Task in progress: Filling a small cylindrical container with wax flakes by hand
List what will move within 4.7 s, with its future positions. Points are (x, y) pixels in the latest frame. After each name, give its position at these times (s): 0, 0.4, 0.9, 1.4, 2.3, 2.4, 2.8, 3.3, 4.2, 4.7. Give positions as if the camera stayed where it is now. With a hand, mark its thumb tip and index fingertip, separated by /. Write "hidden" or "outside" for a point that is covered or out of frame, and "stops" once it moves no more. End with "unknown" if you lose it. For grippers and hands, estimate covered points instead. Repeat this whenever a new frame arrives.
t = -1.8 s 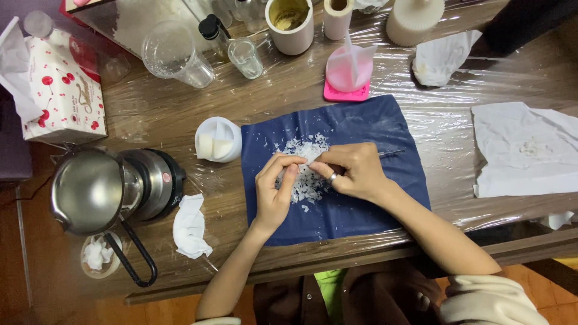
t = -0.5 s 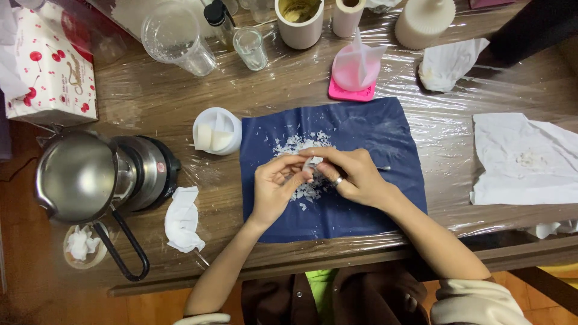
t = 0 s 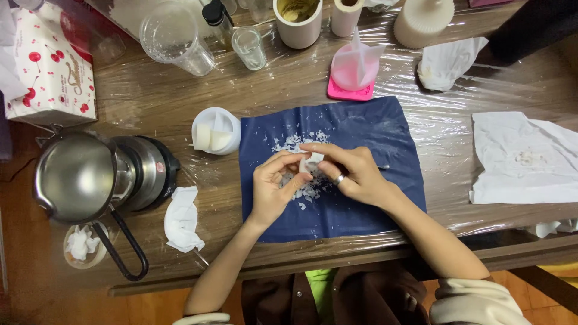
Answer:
left hand: (314, 173)/(307, 157) (314, 175)/(310, 165) (310, 172)/(309, 168) (317, 179)/(312, 164) (314, 175)/(313, 163) (315, 175)/(314, 165) stops
right hand: (319, 163)/(305, 149) (315, 171)/(301, 158) (317, 169)/(300, 162) (316, 176)/(300, 155) (315, 173)/(299, 155) (317, 172)/(300, 158) (322, 165)/(305, 159) (320, 177)/(304, 166) (319, 173)/(303, 165) (323, 171)/(307, 164)

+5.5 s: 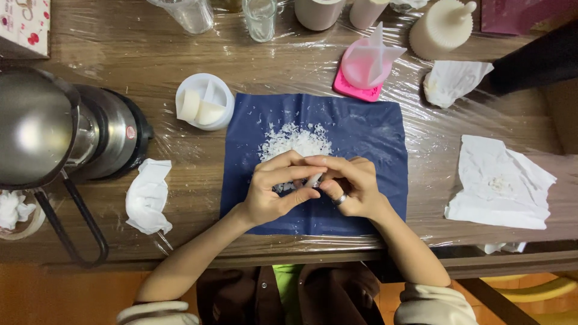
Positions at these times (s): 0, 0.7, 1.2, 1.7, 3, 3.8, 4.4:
small white wax piece: (312, 180) (312, 181) (309, 185) (312, 185) (314, 167) (308, 175) (305, 170)
left hand: (320, 192)/(322, 169) (323, 200)/(323, 167) (322, 195)/(321, 174) (321, 188)/(321, 178) (316, 177)/(314, 158) (313, 177)/(310, 169) (316, 180)/(310, 159)
right hand: (318, 185)/(307, 158) (316, 192)/(308, 154) (316, 192)/(306, 163) (321, 187)/(303, 166) (320, 178)/(310, 145) (316, 177)/(299, 158) (313, 176)/(303, 148)

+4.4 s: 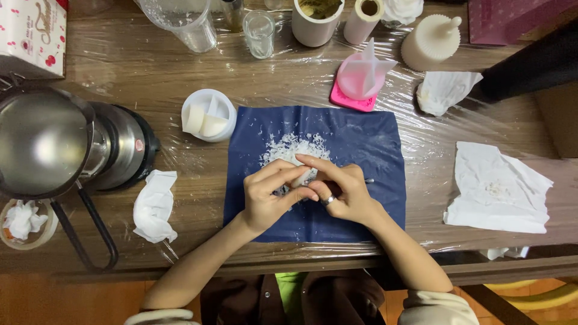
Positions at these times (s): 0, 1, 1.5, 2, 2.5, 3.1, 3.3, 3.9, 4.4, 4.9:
small white wax piece: (303, 177) (311, 183) (314, 184) (314, 177) (312, 181) (313, 177) stops
left hand: (314, 186)/(308, 167) (312, 187)/(315, 174) (314, 187)/(317, 176) (309, 179)/(315, 168) (314, 186)/(312, 176) (313, 182)/(311, 177) (313, 181)/(312, 176) (309, 175)/(313, 164) (311, 180)/(315, 170) (305, 174)/(313, 167)
right hand: (311, 183)/(301, 157) (318, 186)/(306, 165) (323, 184)/(306, 169) (326, 179)/(313, 157) (322, 179)/(307, 165) (318, 183)/(304, 166) (322, 179)/(304, 168) (318, 176)/(308, 155) (324, 171)/(308, 162) (317, 179)/(307, 158)

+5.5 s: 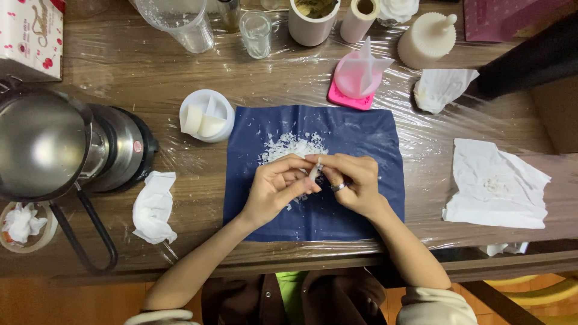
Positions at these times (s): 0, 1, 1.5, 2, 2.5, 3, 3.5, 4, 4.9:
small white wax piece: (313, 172) (312, 172) (311, 170) (302, 156) hidden hidden hidden hidden hidden
thin metal carving tool: hidden hidden (377, 174) hidden hidden hidden (343, 161) (333, 167) (328, 165)
left hand: (313, 180)/(318, 167) (305, 174)/(315, 163) (304, 169)/(312, 163) (295, 151)/(303, 146) (298, 152)/(311, 159) (329, 165)/(318, 138) (305, 117)/(281, 146) (324, 151)/(333, 144) (299, 143)/(296, 145)
right hand: (322, 166)/(305, 157) (323, 168)/(309, 152) (319, 165)/(306, 157) (320, 153)/(322, 157) (330, 163)/(332, 159) (336, 165)/(349, 170) (342, 164)/(344, 164) (352, 177)/(326, 165) (347, 157)/(306, 126)

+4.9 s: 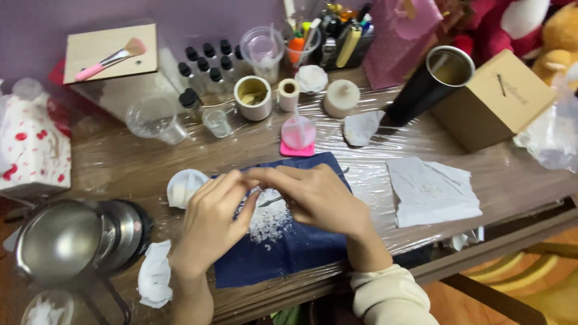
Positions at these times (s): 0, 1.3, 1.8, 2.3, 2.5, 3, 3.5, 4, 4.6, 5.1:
small white wax piece: hidden hidden (248, 169) (257, 168) (243, 164) (238, 165) (242, 165) (274, 186) (272, 197) hidden
thin metal carving tool: (271, 201) hidden hidden (302, 191) hidden hidden hidden (324, 176) (322, 178) (325, 187)
left hand: (255, 192)/(254, 193) (269, 185)/(274, 143) (243, 164)/(259, 137) (249, 165)/(254, 133) (234, 155)/(246, 132) (229, 167)/(236, 144) (233, 167)/(238, 144) (270, 184)/(290, 164) (275, 197)/(289, 179) (249, 197)/(265, 185)
right hand: (284, 194)/(249, 182) (264, 197)/(264, 183) (272, 190)/(276, 190) (272, 175)/(272, 177) (267, 191)/(269, 190) (244, 192)/(245, 195) (290, 173)/(265, 150) (282, 166)/(286, 166) (276, 172)/(283, 175) (284, 191)/(277, 191)

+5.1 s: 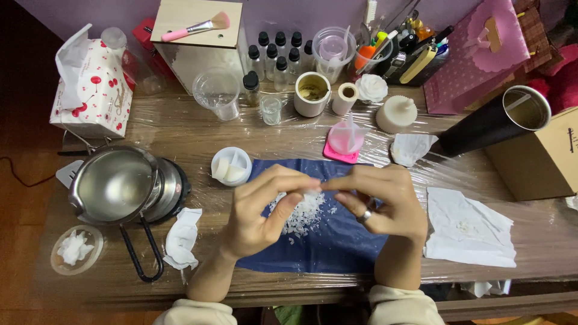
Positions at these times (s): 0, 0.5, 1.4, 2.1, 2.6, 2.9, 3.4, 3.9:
small white wax piece: hidden hidden (320, 191) (317, 192) (316, 189) (321, 194) (309, 184) (319, 194)
thin metal carving tool: (375, 200) (372, 203) hidden hidden (363, 191) (377, 188) (366, 193) (338, 180)
left hand: (300, 191)/(319, 183) (307, 204)/(324, 198) (325, 209)/(332, 170) (322, 209)/(330, 173) (323, 207)/(325, 168) (326, 212)/(329, 173) (319, 204)/(319, 163) (328, 212)/(331, 176)
right hand: (332, 194)/(323, 192) (339, 211)/(329, 200) (335, 178)/(338, 176) (336, 186)/(335, 188) (325, 194)/(325, 196) (337, 188)/(335, 190) (318, 199)/(320, 202) (335, 181)/(336, 183)

